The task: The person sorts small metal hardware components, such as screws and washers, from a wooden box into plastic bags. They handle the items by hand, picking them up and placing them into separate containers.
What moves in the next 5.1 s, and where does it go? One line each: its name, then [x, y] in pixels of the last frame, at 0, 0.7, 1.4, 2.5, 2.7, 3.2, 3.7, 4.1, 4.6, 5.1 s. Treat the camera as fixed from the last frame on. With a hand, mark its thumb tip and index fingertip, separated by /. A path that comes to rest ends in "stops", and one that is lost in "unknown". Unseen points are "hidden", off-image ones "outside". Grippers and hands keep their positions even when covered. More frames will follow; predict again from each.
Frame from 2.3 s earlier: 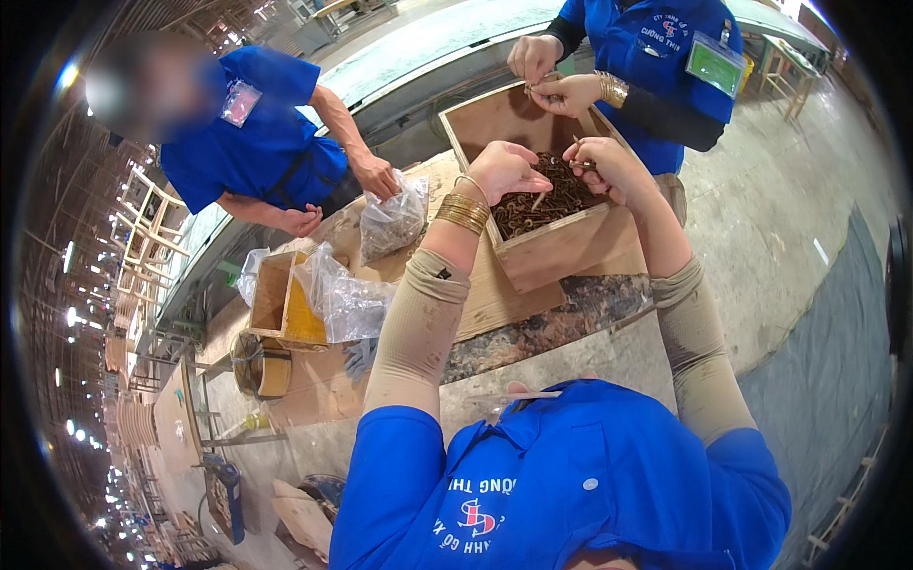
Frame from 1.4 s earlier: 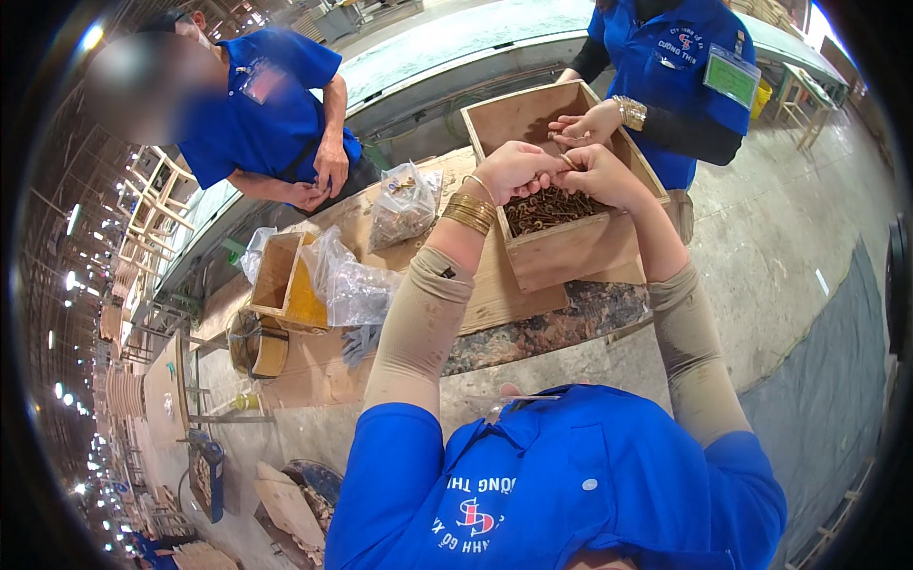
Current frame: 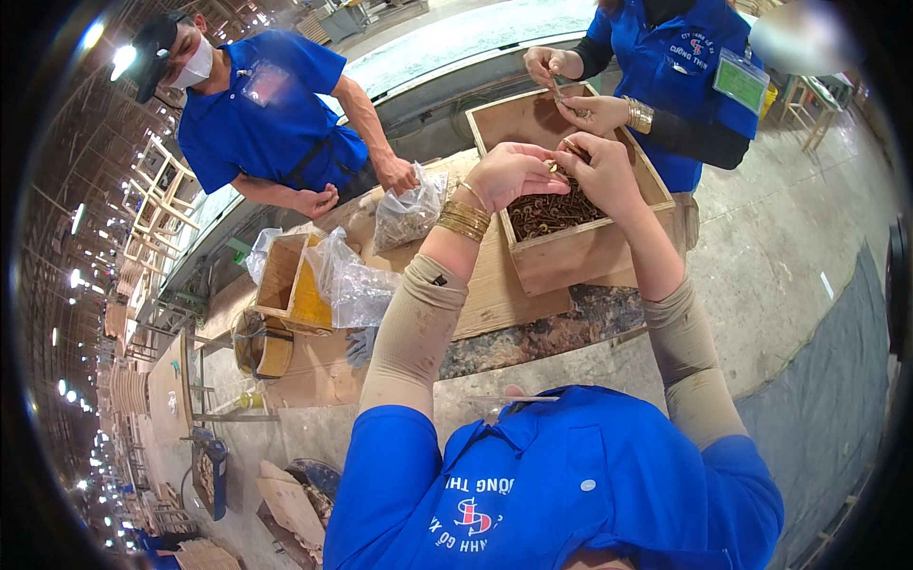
handful of bronze screws: [568, 154] [543, 280] [518, 371] [558, 385] [568, 380] [592, 365] [592, 360] [585, 250] [547, 163] [543, 169]
handful of metal washers: hidden hidden [445, 258] [450, 251] [450, 247] [437, 246] [433, 247] [434, 208] [520, 189] [533, 190]
left hand: [552, 164]/[561, 163] [562, 162]/[566, 164] [444, 261]/[444, 260] [452, 240]/[453, 240] [450, 235]/[453, 239] [431, 234]/[438, 237] [428, 234]/[433, 234] [435, 190]/[441, 190] [519, 179]/[526, 177] [539, 177]/[544, 177]
right hand: [562, 153]/[567, 154] [578, 146]/[571, 151] [506, 353]/[502, 366] [553, 371]/[548, 375] [563, 366]/[558, 372] [586, 349]/[580, 356] [582, 344]/[579, 349] [576, 258]/[572, 258] [555, 160]/[548, 157] [546, 166]/[551, 166]

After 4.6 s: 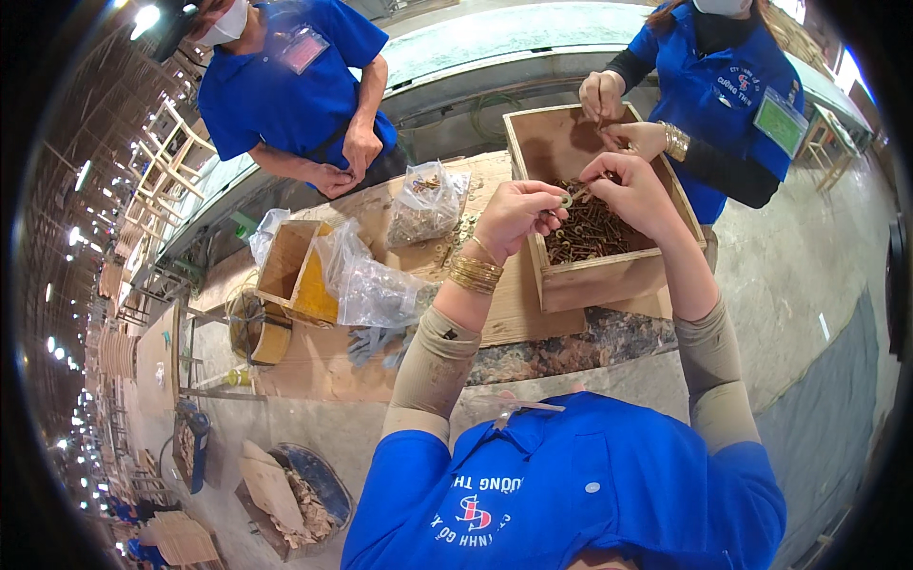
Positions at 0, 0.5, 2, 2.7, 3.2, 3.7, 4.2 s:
handful of bronze screws: [589, 187] [584, 191] [591, 178] [600, 174] [589, 194] [527, 190] [453, 236]
handful of metal washers: [556, 208] [569, 211] [577, 196] [577, 188] [558, 176] [492, 198] [427, 233]
left hand: [557, 199]/[564, 196] [577, 198]/[581, 199] [578, 187]/[584, 190] [574, 178]/[580, 180] [557, 160]/[575, 153] [482, 180]/[496, 165] [421, 222]/[426, 204]
right hand: [598, 184]/[590, 180] [587, 188]/[592, 189] [586, 165]/[590, 161] [601, 162]/[599, 165] [585, 178]/[572, 175] [514, 188]/[520, 203] [442, 225]/[441, 234]

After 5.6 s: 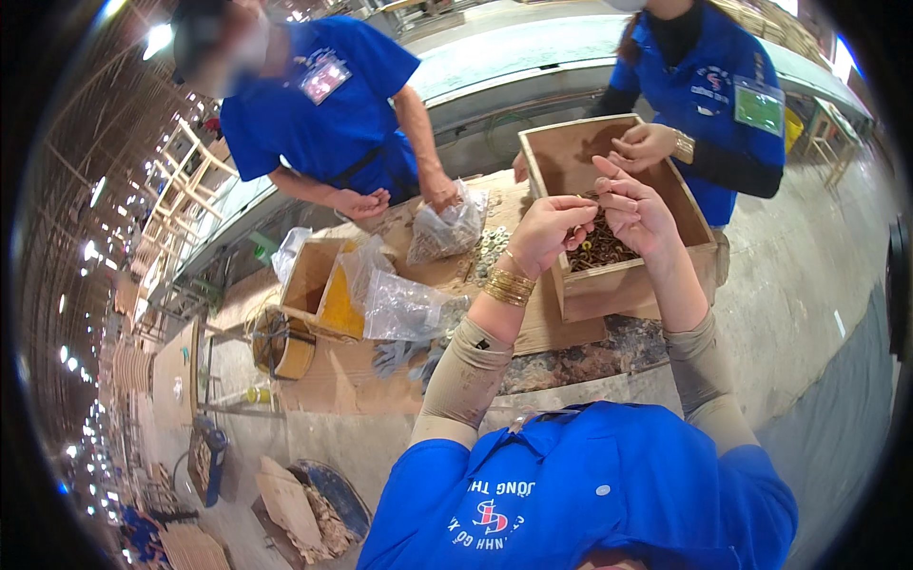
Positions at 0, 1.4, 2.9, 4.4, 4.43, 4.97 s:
handful of metal washers: [579, 227] [593, 226] [594, 215] [487, 375] [484, 377] [467, 365]
left hand: [591, 208]/[596, 207] [599, 214]/[606, 214] [598, 206]/[603, 205] [487, 357]/[493, 352] [484, 359]/[490, 353] [468, 361]/[474, 354]
right hand: [616, 183]/[598, 160] [612, 206]/[603, 195] [606, 208]/[605, 200] [463, 206]/[454, 202] stops

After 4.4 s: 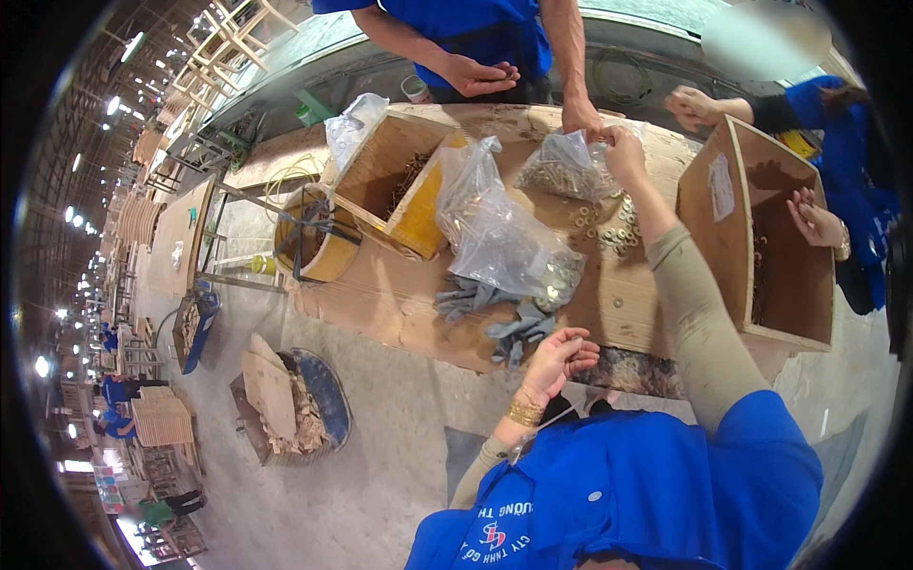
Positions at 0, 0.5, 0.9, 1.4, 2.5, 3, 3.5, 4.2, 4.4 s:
handful of metal washers: [571, 359] [555, 339] [553, 342] [551, 346] [572, 304] [634, 343] [675, 327] [775, 271] [779, 270]
handful of bronze screws: hidden hidden hidden hidden [598, 272] [656, 313] [696, 297] [798, 277] [814, 288]
left hand: [579, 339]/[586, 334] [559, 335]/[567, 328] unknown
right hand: [606, 147]/[596, 140] [590, 148]/[581, 136] [581, 149]/[566, 133] [595, 135]/[599, 137] [598, 277]/[587, 268] [649, 316]/[645, 310] [718, 267]/[696, 289] [788, 281]/[785, 281] [817, 281]/[811, 285]

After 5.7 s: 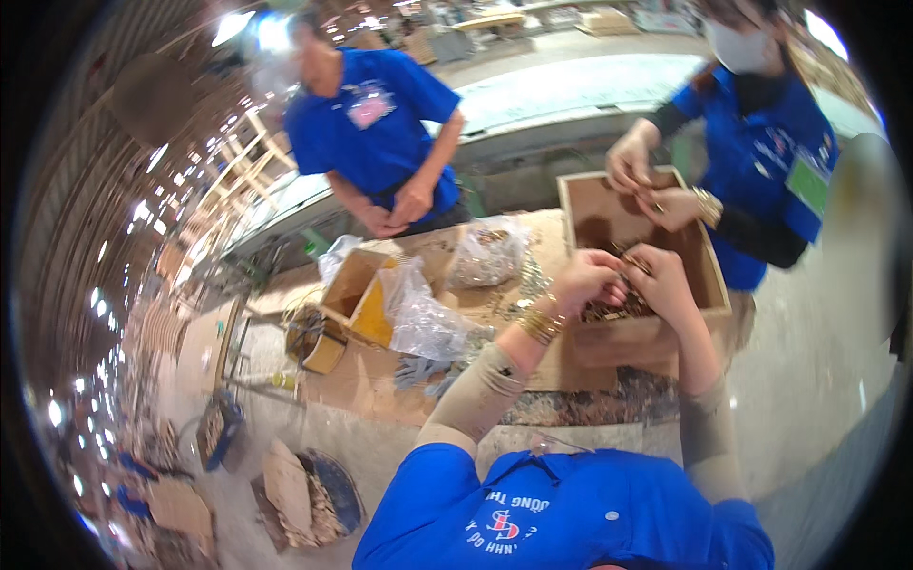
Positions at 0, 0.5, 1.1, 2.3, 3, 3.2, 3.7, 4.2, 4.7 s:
handful of metal washers: [615, 284] hidden hidden [636, 270] [629, 268] [633, 269] [638, 262] [630, 260] [625, 258]
handful of bronze screws: [633, 269] hidden hidden [658, 265] [651, 264] [655, 267] [660, 244] [656, 240] [655, 239]
left hand: [618, 272]/[625, 268] [624, 246]/[631, 244] [638, 256]/[643, 264] [634, 260]/[640, 258] [636, 263]/[639, 265] [641, 265]/[644, 268] [640, 264]/[644, 260] [627, 262]/[632, 254] [628, 259]/[629, 252]
right hand: [630, 265]/[632, 260] [631, 246]/[630, 248] [663, 238]/[658, 231] [653, 258]/[651, 256] [641, 262]/[643, 267] [646, 268]/[649, 275] [659, 230]/[655, 234] [655, 233]/[649, 225] [652, 234]/[646, 229]

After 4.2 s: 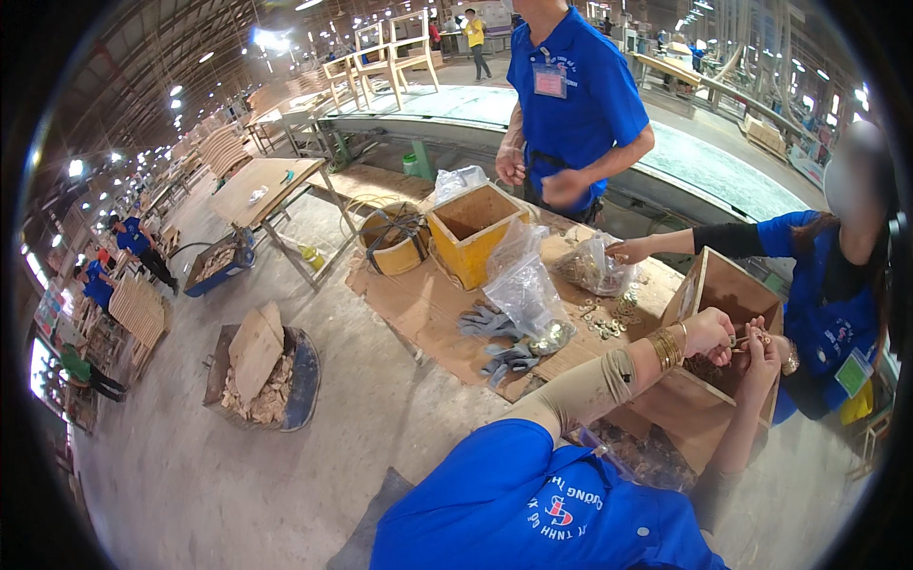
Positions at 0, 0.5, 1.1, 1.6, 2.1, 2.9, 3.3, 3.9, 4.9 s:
handful of metal washers: [729, 342] [728, 338] [728, 343] [731, 340] [724, 337] [721, 348] [742, 355] hidden [743, 361]
handful of bronze screws: [753, 339] [753, 337] [754, 343] [747, 344] [741, 341] [757, 358] [753, 360] [756, 353] [765, 363]
left hand: [727, 342]/[732, 339] [730, 340]/[732, 336] [730, 338]/[731, 335] [731, 332]/[734, 332] [726, 334]/[729, 333] [732, 338]/[730, 345] [748, 351]/[739, 358] [723, 346]/[727, 345] [746, 354]/[747, 354]
right hand: [756, 333]/[754, 325] [754, 332]/[751, 326] [750, 339]/[748, 339] [744, 341]/[744, 338] [739, 336]/[736, 337] [763, 348]/[756, 342] [767, 347]/[763, 340] [763, 343]/[761, 341] [763, 350]/[759, 354]

